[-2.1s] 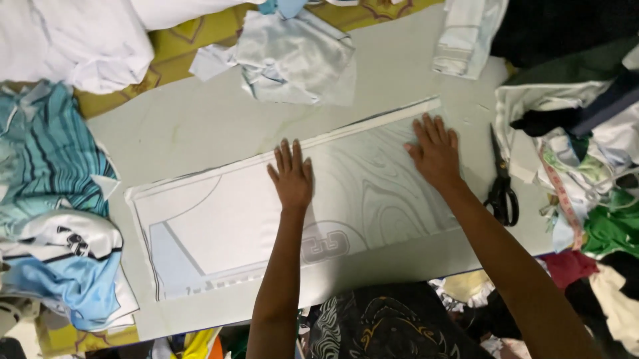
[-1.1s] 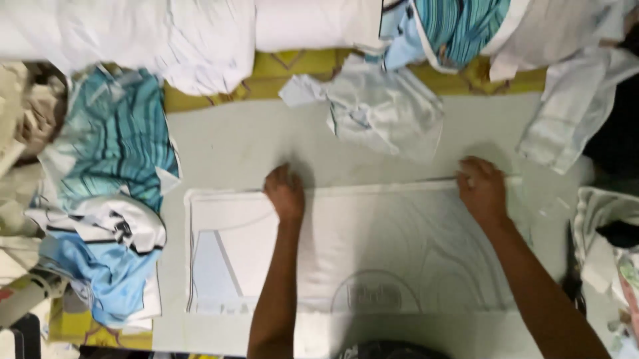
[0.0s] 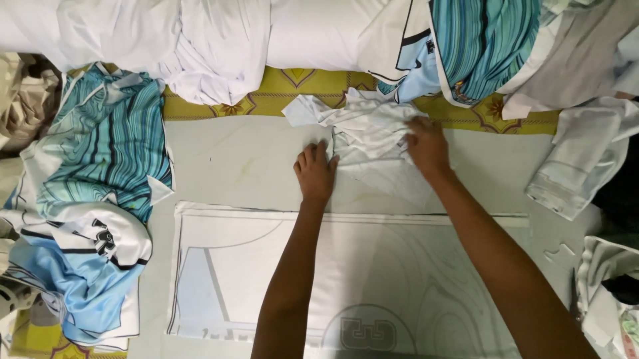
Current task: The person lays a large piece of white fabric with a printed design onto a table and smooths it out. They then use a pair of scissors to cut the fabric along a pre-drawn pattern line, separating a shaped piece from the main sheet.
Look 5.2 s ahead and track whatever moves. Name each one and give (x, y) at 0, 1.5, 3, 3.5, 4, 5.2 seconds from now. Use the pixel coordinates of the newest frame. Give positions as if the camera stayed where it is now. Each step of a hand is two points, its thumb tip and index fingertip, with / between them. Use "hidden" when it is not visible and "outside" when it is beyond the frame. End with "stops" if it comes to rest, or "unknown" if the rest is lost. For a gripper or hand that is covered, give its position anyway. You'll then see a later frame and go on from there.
white printed jersey panel with number 1: (379, 168) (311, 145) hidden (337, 217) (351, 251) (349, 281)
crumpled pale blue-white fabric: (377, 128) (432, 115) (432, 115) (432, 115) (432, 115) hidden
left hand: (336, 156)/(323, 142) (334, 141)/(330, 116) unknown
right hand: (411, 134)/(409, 122) (354, 125)/(360, 110) unknown

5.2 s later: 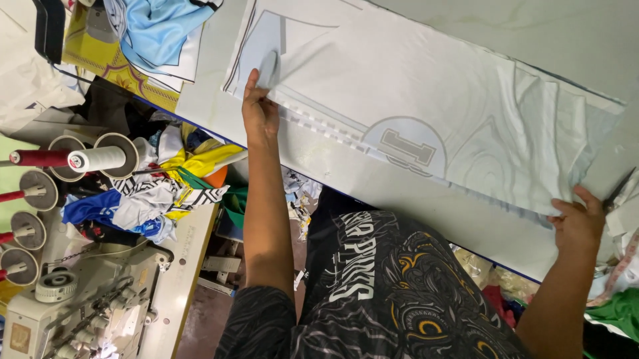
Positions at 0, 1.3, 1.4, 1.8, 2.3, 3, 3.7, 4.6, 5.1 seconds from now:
white printed jersey panel with number 1: (419, 108) (416, 111) (416, 111) (418, 113) (413, 113) (420, 103) (416, 106) (405, 105) (404, 105)
left hand: (267, 92)/(257, 71) (241, 95)/(244, 81) (244, 98)/(245, 83) (243, 97)/(236, 82) (241, 97)/(234, 82) (238, 99)/(232, 84) stops
right hand: (550, 202)/(572, 188) (575, 212)/(599, 199) (571, 211)/(595, 200) (575, 214)/(598, 201) (568, 212)/(587, 201) (569, 219)/(587, 207) (596, 225)/(614, 213) (563, 226)/(553, 232) (560, 219)/(561, 226)

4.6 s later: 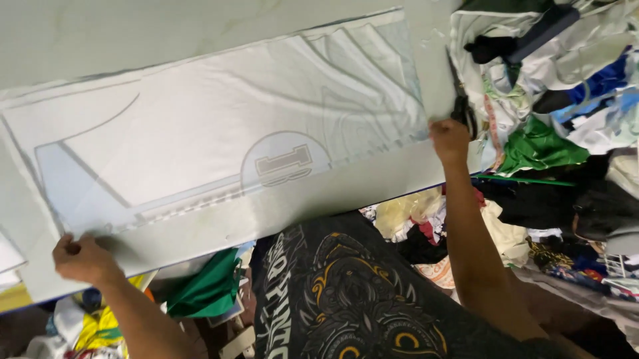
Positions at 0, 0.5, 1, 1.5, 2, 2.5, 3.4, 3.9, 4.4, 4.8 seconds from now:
white printed jersey panel with number 1: (240, 128) (239, 129) (242, 128) (247, 123) (251, 125) (258, 127) (260, 129) (254, 124) (236, 127) (210, 133)
left hand: (82, 242)/(70, 233) (87, 239)/(74, 233) (85, 240)/(69, 234) (83, 239)/(69, 234) (87, 238)/(71, 231) (81, 239)/(62, 233) (67, 247)/(57, 235) (68, 247)/(58, 234) (79, 242)/(57, 233) (76, 271)/(60, 262)
right hand: (433, 125)/(431, 134) (428, 121)/(433, 125) (442, 115)/(452, 107) (445, 127)/(454, 116) (433, 133)/(443, 123) (445, 126)/(455, 114) (435, 132)/(433, 129) (434, 124)/(437, 134) (379, 110)/(379, 99) (250, 129)/(245, 121)

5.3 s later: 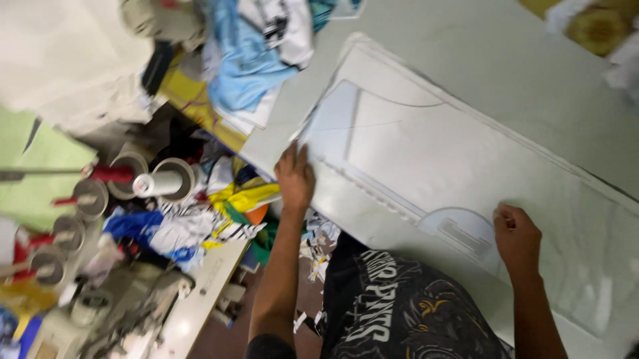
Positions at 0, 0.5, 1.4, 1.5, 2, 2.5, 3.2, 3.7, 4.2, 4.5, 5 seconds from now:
white printed jersey panel with number 1: (469, 184) (468, 188) (445, 189) (447, 191) (447, 188) (443, 187) (443, 175) stops
left hand: (305, 165)/(305, 146) (331, 156)/(324, 139) (453, 153)/(446, 129) (453, 153)/(446, 129) (454, 152)/(445, 130) (454, 153)/(444, 130) (451, 154)/(445, 129) (424, 199)/(417, 171) (476, 260)/(485, 248) (533, 304)/(538, 302) (569, 315)/(567, 314)
right hand: (498, 216)/(500, 208) (587, 274)/(587, 268) (638, 238)/outside (627, 247)/(635, 246) outside outside outside outside outside outside outside

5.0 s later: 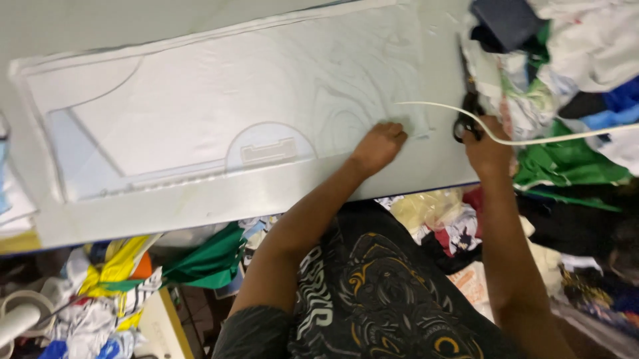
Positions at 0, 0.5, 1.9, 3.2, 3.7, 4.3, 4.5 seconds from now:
black-handled scissors: (469, 105) (474, 113) (93, 249) (51, 245) (44, 242) (42, 239) (39, 236)
left hand: (402, 139)/(401, 139) (383, 160)/(387, 147) (58, 203)/(47, 193) stops
right hand: (468, 129)/(477, 121) (469, 133)/(477, 141) (114, 272)/(129, 272) (69, 268)/(93, 271) (64, 262)/(93, 264) (66, 259)/(94, 263) (65, 255)/(90, 259)

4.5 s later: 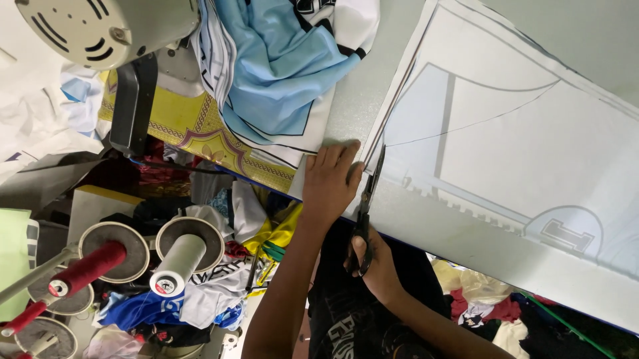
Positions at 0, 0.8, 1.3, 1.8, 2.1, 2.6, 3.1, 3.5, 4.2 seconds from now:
black-handled scissors: (364, 209) (374, 212) (381, 198) (388, 184) (389, 174) (463, 220) (553, 75) outside outside
small white fabric offcut with dark stripes: hidden hidden hidden (372, 148) (372, 148) (333, 137) (347, 143) stops
left hand: (360, 164)/(358, 145) (361, 163)/(357, 145) (363, 162)/(359, 142) (362, 162)/(358, 142) (361, 161)/(359, 141) (341, 172)/(339, 147) (448, 190)/(416, 177) (472, 191)/(431, 183) (461, 189)/(420, 185)
right hand: (356, 237)/(350, 245) (368, 242)/(363, 246) (377, 220)/(375, 238) (383, 211)/(386, 233) (382, 199)/(388, 222) (506, 253)/(469, 253) (581, 103)/(594, 91) outside outside

